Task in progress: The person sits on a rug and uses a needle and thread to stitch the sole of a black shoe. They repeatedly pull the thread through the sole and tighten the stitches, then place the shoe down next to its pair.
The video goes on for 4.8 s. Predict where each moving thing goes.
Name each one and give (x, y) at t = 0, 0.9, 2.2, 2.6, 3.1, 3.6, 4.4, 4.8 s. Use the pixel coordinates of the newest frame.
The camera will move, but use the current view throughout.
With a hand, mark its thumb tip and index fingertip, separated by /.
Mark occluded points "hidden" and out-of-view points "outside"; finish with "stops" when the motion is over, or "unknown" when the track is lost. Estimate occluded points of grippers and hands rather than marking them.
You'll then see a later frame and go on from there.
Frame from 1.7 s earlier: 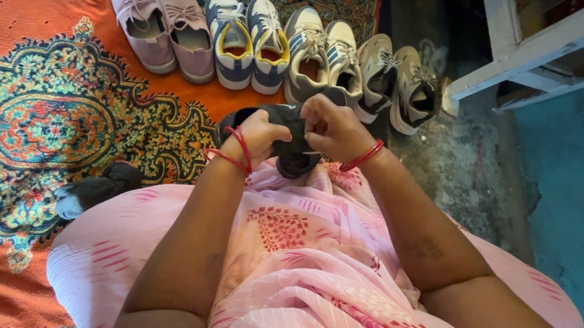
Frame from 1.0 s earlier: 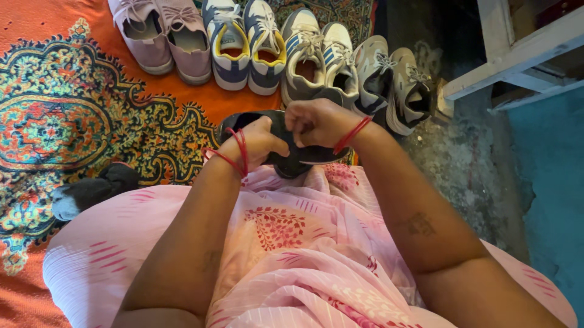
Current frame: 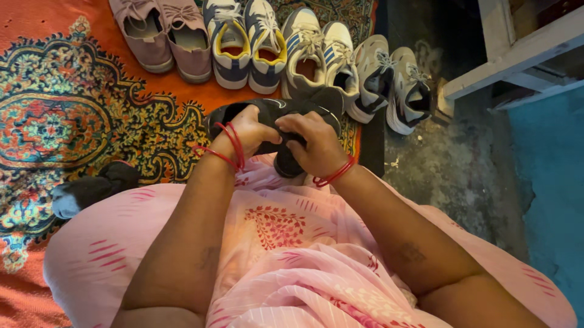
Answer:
black sneaker with white swoosh: (274, 118) (283, 113) (281, 91) (255, 82) (240, 83) (280, 95) (291, 98) (293, 97)
black shoelace (thread): (285, 133) (289, 127) (295, 125) (309, 142) (342, 88) (307, 107) stops
left hand: (279, 139)/(279, 117) (276, 121)/(279, 112) (248, 85)/(272, 76) (218, 78)/(246, 62) (206, 79)/(230, 64) (259, 90)/(277, 81) (278, 103)/(286, 91) (280, 103)/(287, 92)
right hand: (291, 143)/(281, 123) (291, 138)/(291, 135) (300, 130)/(303, 120) (319, 134)/(315, 129) (427, 115)/(417, 86) (311, 113)/(311, 101) (307, 107)/(311, 108) (312, 106)/(316, 109)

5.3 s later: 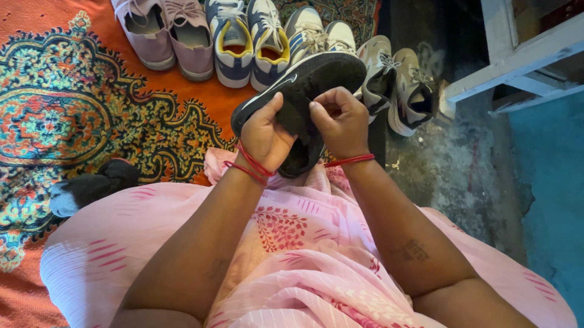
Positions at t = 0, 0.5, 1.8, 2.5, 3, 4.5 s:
black sneaker with white swoosh: (297, 93) (294, 95) (294, 100) (293, 101) (286, 111) (290, 114)
black shoelace (thread): (309, 102) (308, 101) (305, 108) (301, 108) (296, 107) (305, 111)
left hand: (277, 94)/(292, 86) (280, 96)/(292, 90) (290, 105)/(292, 97) (289, 107)/(296, 99) (290, 109)/(298, 104) (285, 120)/(294, 106)
right hand: (314, 103)/(318, 106) (313, 102)/(318, 104) (307, 109)/(310, 104) (306, 108)/(311, 106) (301, 106)/(303, 103) (322, 124)/(312, 116)

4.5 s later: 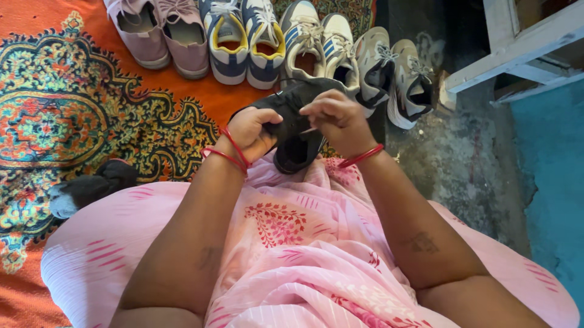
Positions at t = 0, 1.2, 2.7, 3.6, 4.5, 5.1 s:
black sneaker with white swoosh: (285, 111) (276, 112) (283, 108) (263, 89) (287, 92) (266, 92)
black shoelace (thread): (299, 108) (292, 115) (283, 124) (275, 140) (292, 120) (337, 79)
left hand: (280, 117)/(289, 103) (286, 129)/(292, 110) (278, 121)/(280, 114) (243, 84)/(260, 74) (256, 87)/(277, 82) (239, 87)/(259, 77)
right hand: (317, 120)/(307, 113) (304, 121)/(295, 108) (290, 132)/(289, 128) (288, 183)/(282, 179) (299, 118)/(301, 119) (383, 91)/(374, 64)

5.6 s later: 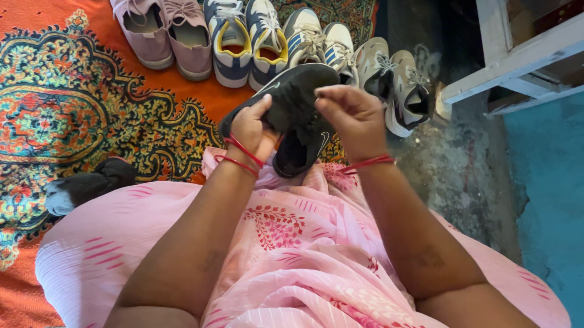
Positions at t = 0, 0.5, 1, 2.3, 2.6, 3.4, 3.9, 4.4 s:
black sneaker with white swoosh: (281, 100) (288, 101) (285, 103) (289, 112) (293, 113) (294, 111) (283, 114) (282, 122)
black shoelace (thread): (314, 98) (299, 107) (298, 107) (297, 117) (298, 121) (304, 113) (296, 113) (331, 79)
left hand: (268, 95)/(281, 89) (273, 97)/(281, 95) (276, 97)/(285, 93) (284, 111)/(286, 106) (280, 108)/(286, 107) (289, 109)/(293, 102) (291, 111)/(295, 109) (277, 110)/(287, 108)
right hand: (322, 104)/(322, 93) (306, 110)/(312, 111) (304, 111)/(309, 107) (299, 120)/(303, 119) (297, 124)/(302, 120) (304, 117)/(313, 112) (299, 117)/(301, 112) (397, 35)/(397, 37)

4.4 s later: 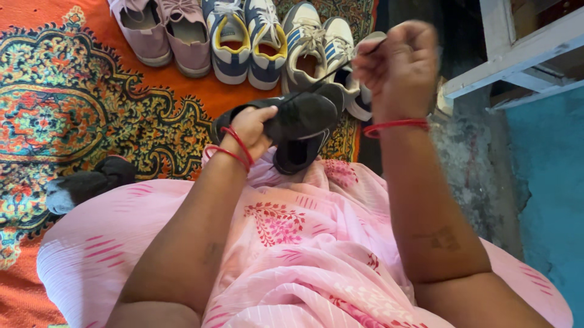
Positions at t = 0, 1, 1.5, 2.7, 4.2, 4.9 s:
black sneaker with white swoosh: (281, 118) (262, 90) (259, 86) (259, 120) (261, 132) (261, 132)
black shoelace (thread): (330, 75) (278, 116) (277, 113) (271, 126) (268, 116) (268, 114)
left hand: (276, 107)/(286, 105) (237, 91)/(252, 81) (226, 89)/(250, 74) (240, 110)/(255, 105) (268, 118)/(267, 113) (265, 114)/(265, 102)
right hand: (397, 30)/(397, 31) (281, 120)/(279, 123) (285, 119)/(287, 111) (277, 124)/(277, 120) (279, 121)/(280, 113) (275, 122)/(274, 114)

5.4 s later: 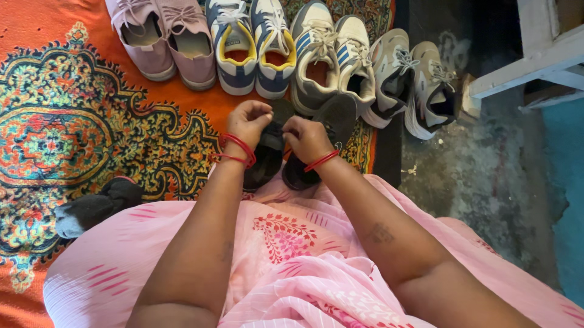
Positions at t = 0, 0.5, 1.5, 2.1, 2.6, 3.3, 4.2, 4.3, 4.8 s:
left hand: (270, 116)/(269, 110) (254, 127)/(251, 122) (272, 119)/(269, 121) (271, 126)/(270, 120) (273, 130)/(276, 127) (273, 131)/(268, 125) (265, 130)/(261, 114) (265, 130)/(261, 115) (266, 128)/(267, 114)
right hand: (285, 135)/(286, 128) (294, 153)/(287, 142) (277, 131)/(277, 134) (283, 126)/(281, 124) (278, 129)/(276, 121) (278, 129)/(277, 124) (278, 132)/(274, 131) (274, 133)/(272, 131) (272, 134)/(279, 130)

